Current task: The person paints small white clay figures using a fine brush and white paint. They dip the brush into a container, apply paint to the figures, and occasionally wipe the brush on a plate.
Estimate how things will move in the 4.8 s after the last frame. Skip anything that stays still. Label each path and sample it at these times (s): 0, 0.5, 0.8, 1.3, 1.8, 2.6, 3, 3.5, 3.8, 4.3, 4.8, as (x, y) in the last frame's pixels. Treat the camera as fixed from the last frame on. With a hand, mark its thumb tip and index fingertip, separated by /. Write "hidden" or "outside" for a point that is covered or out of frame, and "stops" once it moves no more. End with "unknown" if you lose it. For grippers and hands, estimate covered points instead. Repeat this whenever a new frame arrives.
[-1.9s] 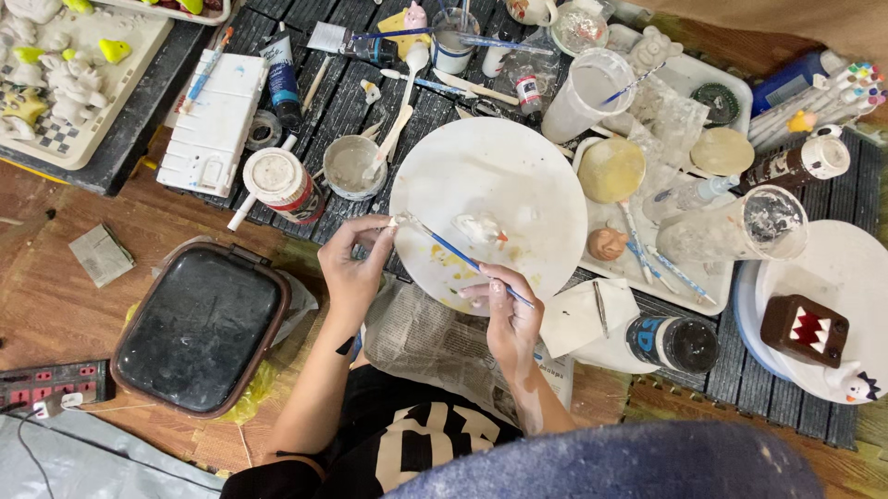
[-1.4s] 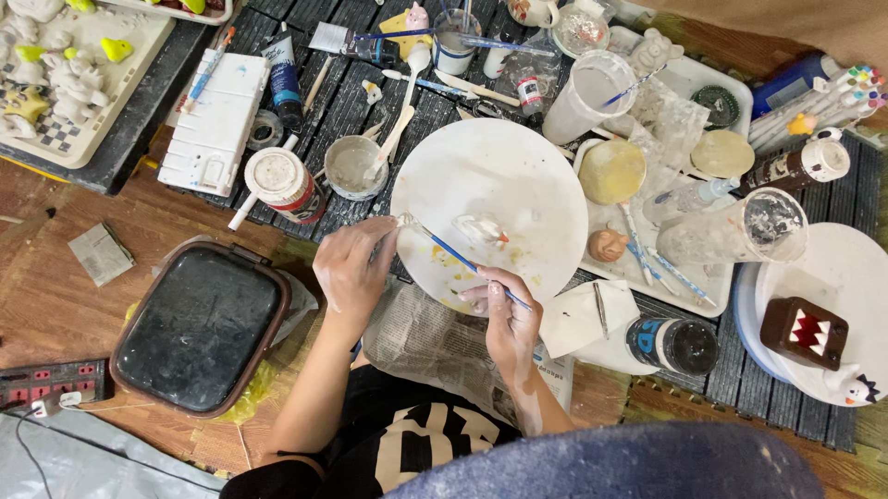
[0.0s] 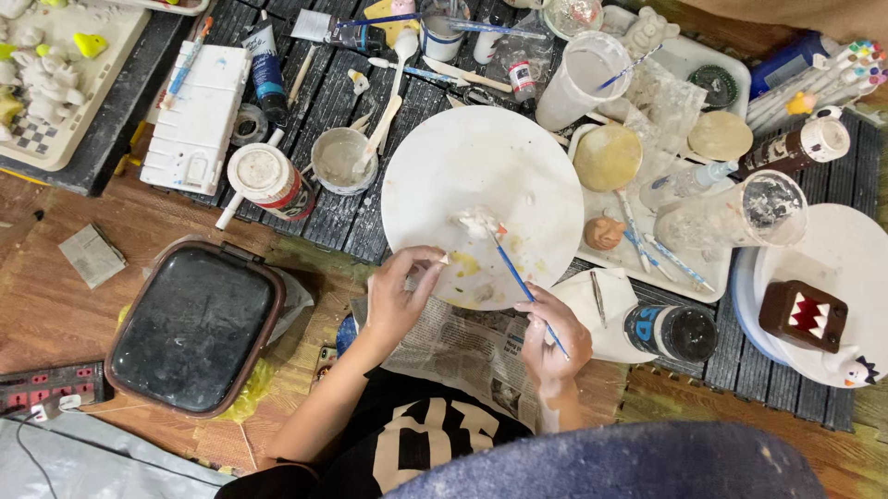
blue fine paintbrush: (526, 288) (519, 289) (524, 287) (587, 271) (557, 236) (543, 245) (461, 267) (454, 268) (464, 267) (473, 257) (459, 260)
small white clay piece: (444, 259) (452, 267) (452, 265) (441, 257) (464, 227) (463, 224) (398, 212) (400, 213) (401, 213) (381, 218) (387, 220)
left hand: (440, 265)/(435, 255) (445, 274)/(441, 266) (445, 273)/(441, 265) (435, 261)/(431, 251) (457, 233)/(451, 227) (456, 232)/(452, 224) (390, 221)/(390, 211) (395, 224)/(387, 217) (396, 223)/(389, 218) (378, 225)/(377, 214) (384, 229)/(380, 220)
right hand: (535, 311)/(538, 302) (527, 305)/(530, 302) (535, 313)/(538, 309) (596, 305)/(596, 288) (547, 272)/(549, 264) (551, 284)/(537, 272) (496, 297)/(470, 290) (492, 303)/(465, 292) (509, 295)/(475, 291) (518, 285)/(486, 277) (509, 282)/(478, 277)

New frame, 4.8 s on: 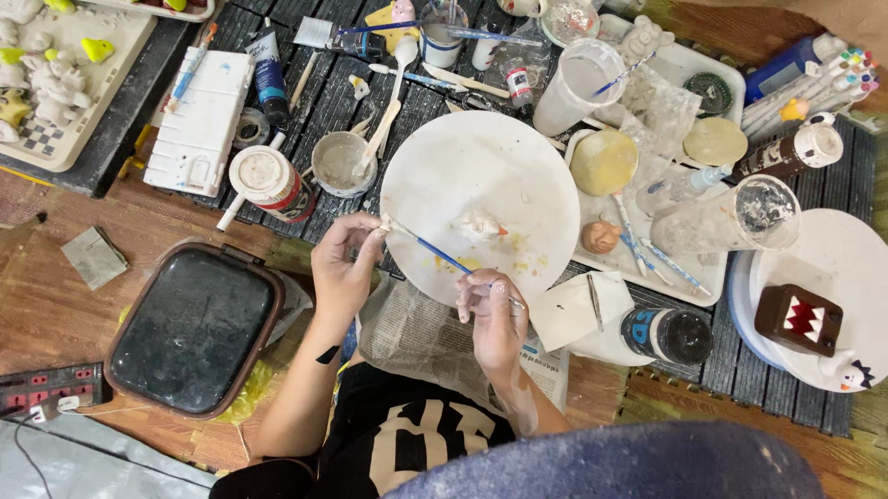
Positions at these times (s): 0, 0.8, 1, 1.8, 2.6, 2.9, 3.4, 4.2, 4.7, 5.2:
blue fine paintbrush: (455, 263) (371, 212) (377, 212) (348, 172) (367, 175) (403, 194) (398, 240) (360, 195) (366, 201) (366, 201)
small white clay piece: (384, 225) (331, 221) (332, 216) (327, 220) (327, 225) (333, 215) (344, 204) (330, 213) (458, 236) (480, 231)
left hand: (381, 234)/(377, 225) (326, 229)/(325, 223) (328, 224)/(326, 218) (323, 230)/(324, 221) (322, 231)/(325, 226) (329, 223)/(331, 217) (339, 215)/(344, 210) (325, 222)/(325, 215) (451, 244)/(448, 239) (470, 236)/(467, 232)
right hand: (505, 286)/(474, 281) (367, 230)/(371, 221) (385, 229)/(384, 221) (340, 182)/(343, 176) (360, 172)/(376, 172) (430, 194)/(426, 186) (412, 249)/(414, 248) (373, 230)/(359, 197) (519, 270)/(532, 250) (495, 264)/(517, 233)

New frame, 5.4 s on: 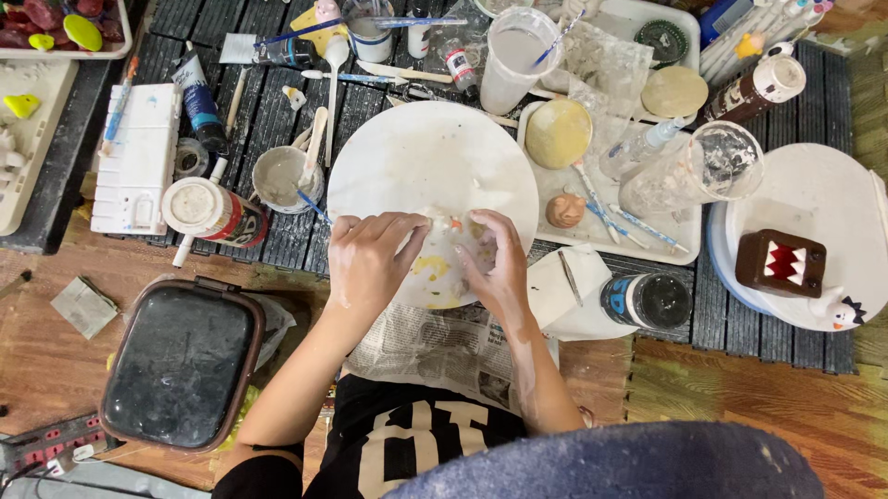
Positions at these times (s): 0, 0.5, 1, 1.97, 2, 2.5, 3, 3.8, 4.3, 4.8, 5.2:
left hand: (423, 228)/(416, 225) (421, 233)/(418, 225) (424, 234)/(424, 225) (424, 237)/(424, 227) (425, 237)/(425, 227) (410, 248)/(404, 225) (422, 254)/(415, 235) (437, 246)/(421, 208) (446, 250)/(421, 213) (443, 249)/(419, 212) (441, 239)/(417, 195)
right hand: (457, 249)/(475, 214) (455, 249)/(472, 217) (444, 249)/(453, 204) (438, 245)/(440, 207) (438, 245)/(440, 207) (438, 244)/(439, 204) (448, 243)/(446, 203) (447, 246)/(446, 225) (468, 258)/(454, 252) (474, 260)/(486, 226) (465, 265)/(478, 230)

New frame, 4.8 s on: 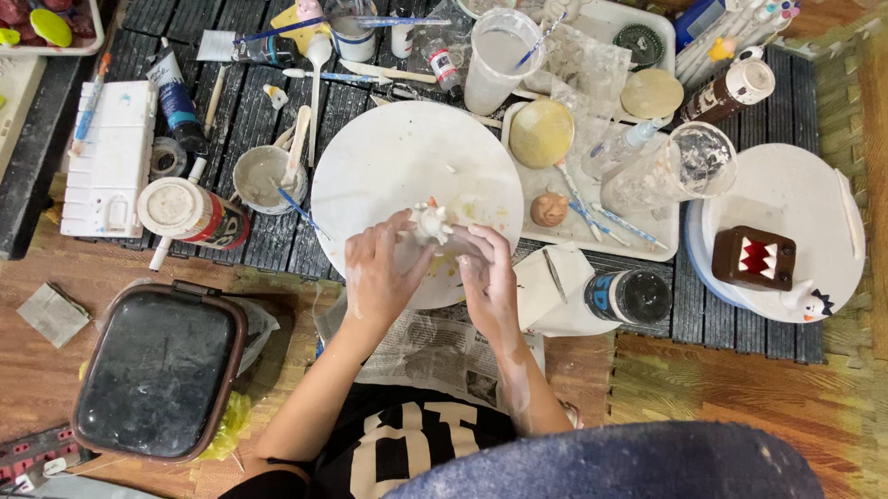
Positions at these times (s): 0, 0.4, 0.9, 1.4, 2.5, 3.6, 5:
left hand: (431, 249)/(407, 212) (429, 239)/(405, 195) (432, 244)/(413, 195) (441, 242)/(414, 200) (435, 247)/(413, 214) (419, 256)/(391, 204) (311, 295)/(298, 275)
right hand: (462, 259)/(474, 225) (453, 264)/(466, 229) (443, 270)/(455, 234) (449, 270)/(468, 233) (486, 259)/(498, 226) (535, 262)/(510, 264) (362, 212)/(334, 199)

